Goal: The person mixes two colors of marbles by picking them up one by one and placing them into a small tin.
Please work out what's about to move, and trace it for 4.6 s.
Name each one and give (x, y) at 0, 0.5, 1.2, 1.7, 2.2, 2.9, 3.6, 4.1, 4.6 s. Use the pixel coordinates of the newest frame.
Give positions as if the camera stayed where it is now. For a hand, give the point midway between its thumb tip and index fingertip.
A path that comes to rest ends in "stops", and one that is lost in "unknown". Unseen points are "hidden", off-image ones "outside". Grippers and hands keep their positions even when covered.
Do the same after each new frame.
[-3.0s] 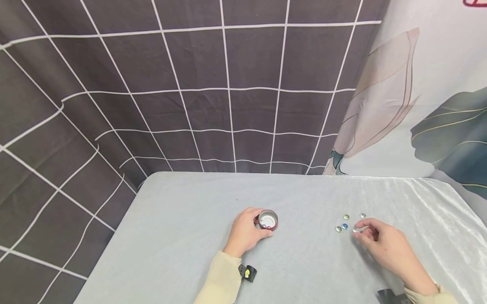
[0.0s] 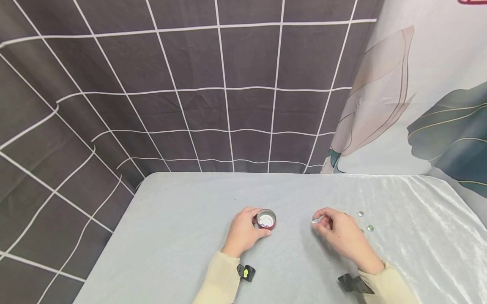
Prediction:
clear pale-blue glass marble: (314, 221) (306, 220) (296, 220) (290, 219) (285, 222) (277, 220) (273, 219) (272, 219) hidden
right hand: (317, 223) (310, 222) (299, 222) (293, 223) (287, 223) (279, 222) stops

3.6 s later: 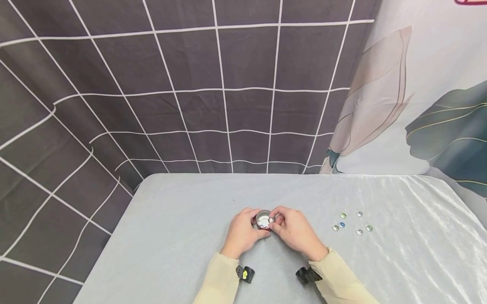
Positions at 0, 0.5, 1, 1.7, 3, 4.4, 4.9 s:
right hand: (274, 224) (274, 224) (275, 224) (277, 224) (290, 222) (307, 222) (314, 223)

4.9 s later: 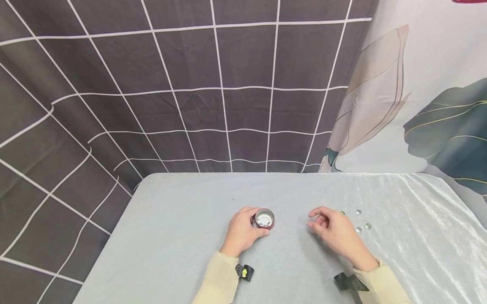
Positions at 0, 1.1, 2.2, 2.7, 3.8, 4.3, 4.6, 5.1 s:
right hand: (313, 221) (336, 222) (349, 224) (355, 224) (370, 227) stops

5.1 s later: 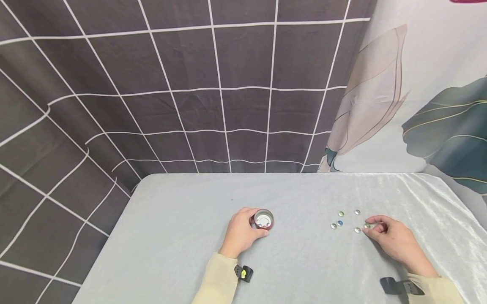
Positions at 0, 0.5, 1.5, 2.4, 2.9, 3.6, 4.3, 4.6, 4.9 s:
clear green glass marble: (367, 225) (367, 226) (367, 226) (366, 225) (366, 222) (359, 219) (350, 215) (345, 214) (339, 210)
right hand: (372, 227) (372, 227) (372, 227) (371, 226) (370, 224) (363, 221) (353, 218) (348, 216) (342, 213)

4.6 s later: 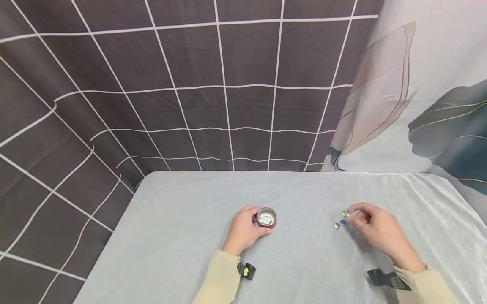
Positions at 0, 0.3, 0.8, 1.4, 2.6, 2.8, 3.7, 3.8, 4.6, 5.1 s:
clear green glass marble: (348, 214) (343, 210) (335, 210) (325, 210) (307, 211) (305, 211) (293, 211) (291, 212) (282, 213) (278, 212)
right hand: (351, 215) (345, 213) (338, 211) (327, 211) (309, 213) (308, 213) (294, 214) (293, 214) (285, 215) (280, 216)

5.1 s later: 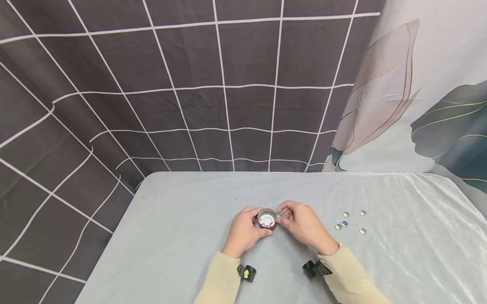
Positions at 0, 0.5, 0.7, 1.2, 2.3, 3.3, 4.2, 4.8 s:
clear green glass marble: (279, 214) (277, 215) (276, 215) (264, 215) stops
right hand: (281, 217) (279, 218) (278, 218) (280, 218) (290, 218) (298, 215) (313, 213) (323, 216)

